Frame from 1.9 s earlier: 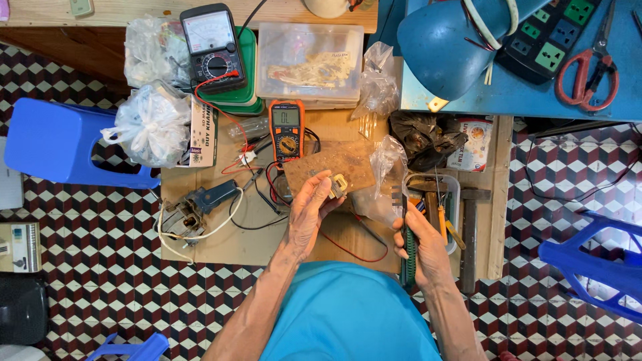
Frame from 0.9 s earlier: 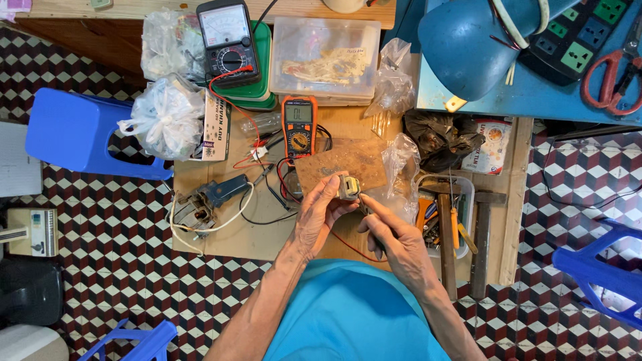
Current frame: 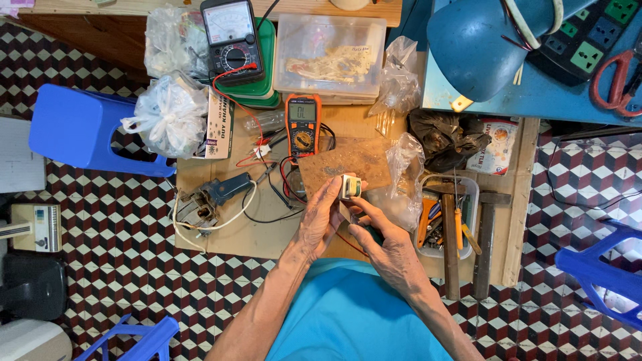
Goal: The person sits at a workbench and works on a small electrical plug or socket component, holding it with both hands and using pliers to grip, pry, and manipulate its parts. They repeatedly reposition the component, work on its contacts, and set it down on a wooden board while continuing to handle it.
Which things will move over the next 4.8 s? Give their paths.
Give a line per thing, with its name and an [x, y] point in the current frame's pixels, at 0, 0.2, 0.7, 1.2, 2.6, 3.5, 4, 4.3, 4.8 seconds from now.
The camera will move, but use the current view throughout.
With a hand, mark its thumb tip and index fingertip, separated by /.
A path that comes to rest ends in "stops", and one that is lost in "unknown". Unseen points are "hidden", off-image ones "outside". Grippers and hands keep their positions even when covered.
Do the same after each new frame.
green-handled utility knife: [369, 231] [370, 228] [382, 245] [384, 245] [386, 244] [382, 246] [383, 239] [385, 230] [385, 234]
left hand: [333, 181]/[351, 176] [337, 180]/[352, 175] [345, 181]/[355, 179] [347, 182]/[356, 178] [352, 180]/[359, 177] [349, 181]/[358, 179] [352, 183]/[356, 175] [361, 190]/[352, 165] [362, 194]/[355, 171]
right hand: [353, 232]/[354, 199] [356, 230]/[355, 200] [379, 214]/[368, 192] [379, 216]/[369, 194] [384, 214]/[371, 193] [378, 216]/[370, 195] [377, 215]/[370, 193] [383, 200]/[374, 178] [383, 203]/[370, 182]

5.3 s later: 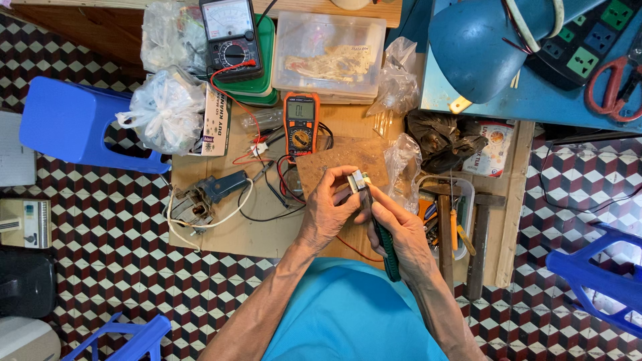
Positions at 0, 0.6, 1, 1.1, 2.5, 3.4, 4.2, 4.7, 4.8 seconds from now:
green-handled utility knife: [382, 235] [384, 236] [379, 224] [376, 222] [381, 232] [377, 235] [374, 228] [374, 223] [375, 221]
right hand: [380, 206]/[369, 186] [383, 208]/[369, 188] [377, 197]/[370, 179] [373, 195]/[367, 179] [380, 205]/[374, 186] [375, 207]/[368, 190] [369, 201]/[365, 184] [374, 196]/[368, 180] [373, 195]/[368, 179]

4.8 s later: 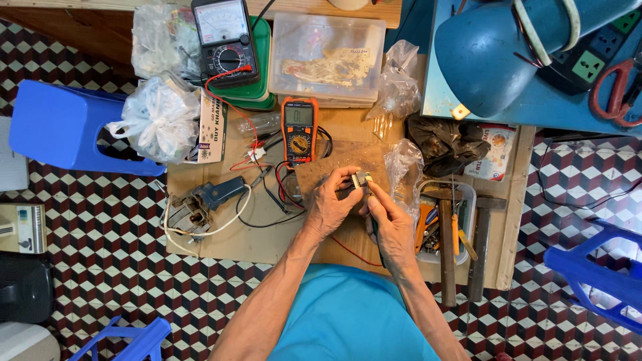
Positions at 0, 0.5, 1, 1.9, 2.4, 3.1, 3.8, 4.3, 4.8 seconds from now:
small transformer with yellow coil: [361, 179] [369, 172] [348, 171] [355, 174] [349, 176] [346, 177] [352, 184] stops
green-handled utility knife: [375, 227] [420, 223] [430, 235] [377, 237] [364, 228] [367, 226] [370, 227] stops
left hand: [360, 190]/[356, 170] [368, 179]/[363, 162] [340, 172]/[339, 155] [342, 180]/[352, 160] [337, 189]/[341, 165] [341, 191]/[343, 163] [339, 182]/[351, 173] [336, 179]/[353, 182] [336, 172]/[351, 175]
right hand: [373, 200]/[368, 183] [423, 195]/[422, 175] [433, 206]/[429, 191] [372, 214]/[367, 188] [357, 217]/[357, 187] [360, 215]/[357, 190] [360, 214]/[365, 193] [359, 212]/[363, 190] [368, 211]/[363, 191]

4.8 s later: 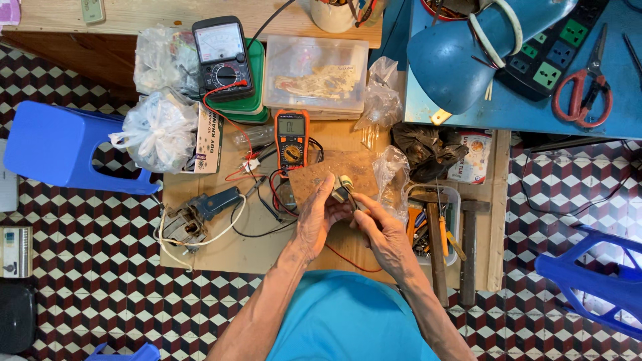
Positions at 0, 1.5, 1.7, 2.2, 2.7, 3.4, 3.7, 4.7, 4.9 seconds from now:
green-handled utility knife: [365, 229] [366, 244] [362, 244] [360, 240] [359, 240] [370, 244] [374, 245] stops
left hand: [328, 178]/[343, 182] [334, 194]/[344, 180] [334, 193]/[343, 179] [331, 192]/[347, 182] [329, 190]/[348, 182] [349, 202]/[342, 174] [354, 206]/[346, 179] stops
right hand: [360, 216]/[354, 197] [362, 228]/[356, 200] [359, 229]/[355, 201] [353, 230]/[351, 202] [349, 231]/[348, 203] [366, 218]/[358, 195] [373, 215]/[364, 191] stops

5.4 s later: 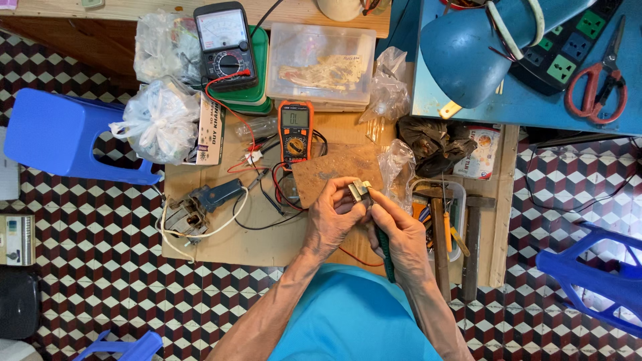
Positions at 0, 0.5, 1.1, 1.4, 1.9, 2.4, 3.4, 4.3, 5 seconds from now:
small transformer with yellow coil: [359, 190] [311, 173] [348, 191] [353, 190] [350, 190] [351, 190] [352, 189] [355, 185] [357, 185]
green-handled utility knife: [381, 239] [419, 235] [417, 235] [368, 241] [367, 241] [368, 240] [371, 238] [386, 235] [382, 235]
left hand: [362, 205]/[355, 181] [313, 180]/[308, 169] [338, 193]/[344, 180] [340, 192]/[349, 178] [340, 196]/[345, 175] [340, 194]/[348, 177] [343, 192]/[355, 186] [350, 183]/[359, 180] [346, 178]/[357, 176]
right hand: [379, 211]/[372, 192] [425, 205]/[418, 187] [416, 206]/[408, 191] [365, 227]/[360, 201] [365, 228]/[359, 202] [365, 227]/[361, 202] [367, 218]/[361, 197] [377, 207]/[369, 182] [372, 208]/[365, 184]

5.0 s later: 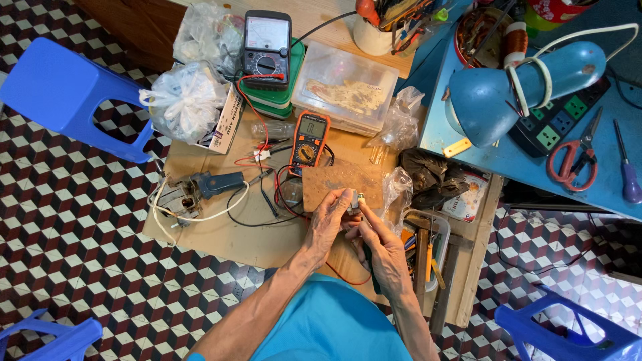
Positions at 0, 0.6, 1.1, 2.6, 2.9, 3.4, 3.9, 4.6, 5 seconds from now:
green-handled utility knife: [370, 253] [365, 254] [369, 255] [364, 262] [365, 262] [361, 263] [362, 263] [351, 263] [360, 263]
left hand: [347, 193]/[355, 194] [340, 192]/[352, 207] [343, 191]/[346, 210] [347, 203]/[354, 192] [349, 204]/[354, 192] [343, 201]/[359, 191] [339, 199]/[359, 188] [340, 200]/[358, 191] [344, 203]/[353, 195]
right hand: [366, 225]/[362, 203] [363, 228]/[365, 203] [372, 228]/[364, 210] [368, 233]/[363, 210] [369, 233]/[363, 210] [365, 236]/[355, 214] [368, 238]/[358, 216] [348, 250]/[343, 227] [361, 240]/[357, 214]

